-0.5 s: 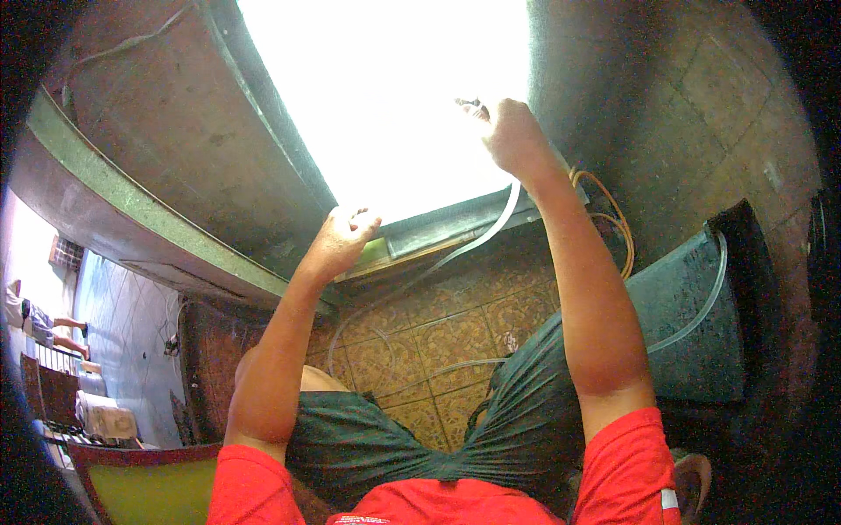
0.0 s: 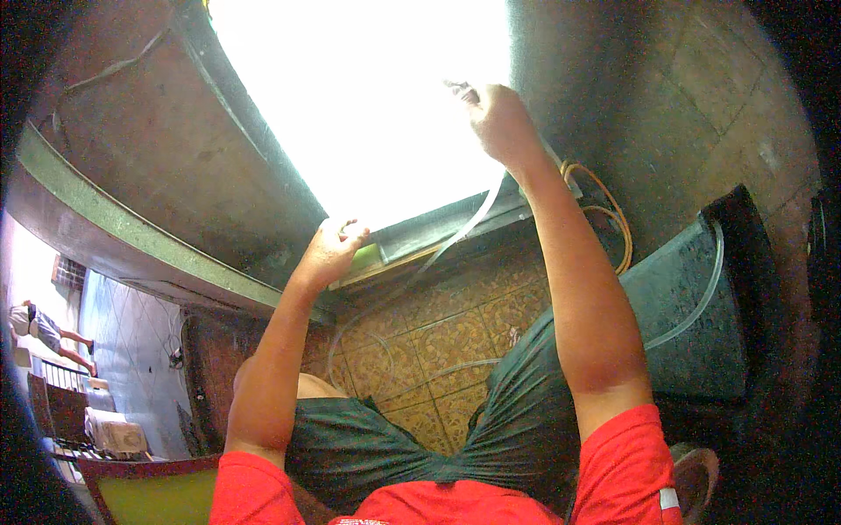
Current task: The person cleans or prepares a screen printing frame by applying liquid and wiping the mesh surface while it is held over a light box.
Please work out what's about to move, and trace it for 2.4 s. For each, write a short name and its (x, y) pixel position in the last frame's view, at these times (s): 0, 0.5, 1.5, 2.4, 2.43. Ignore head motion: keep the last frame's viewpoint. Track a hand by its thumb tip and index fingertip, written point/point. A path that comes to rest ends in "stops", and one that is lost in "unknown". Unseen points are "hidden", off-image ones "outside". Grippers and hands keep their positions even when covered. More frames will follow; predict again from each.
spray nozzle with clear hose: (467, 93) (479, 91) (510, 81) (506, 72) (503, 69)
right hand: (461, 99)/(463, 90) (475, 88)/(478, 84) (501, 77)/(505, 86) (500, 66)/(496, 66) (499, 65)/(496, 66)

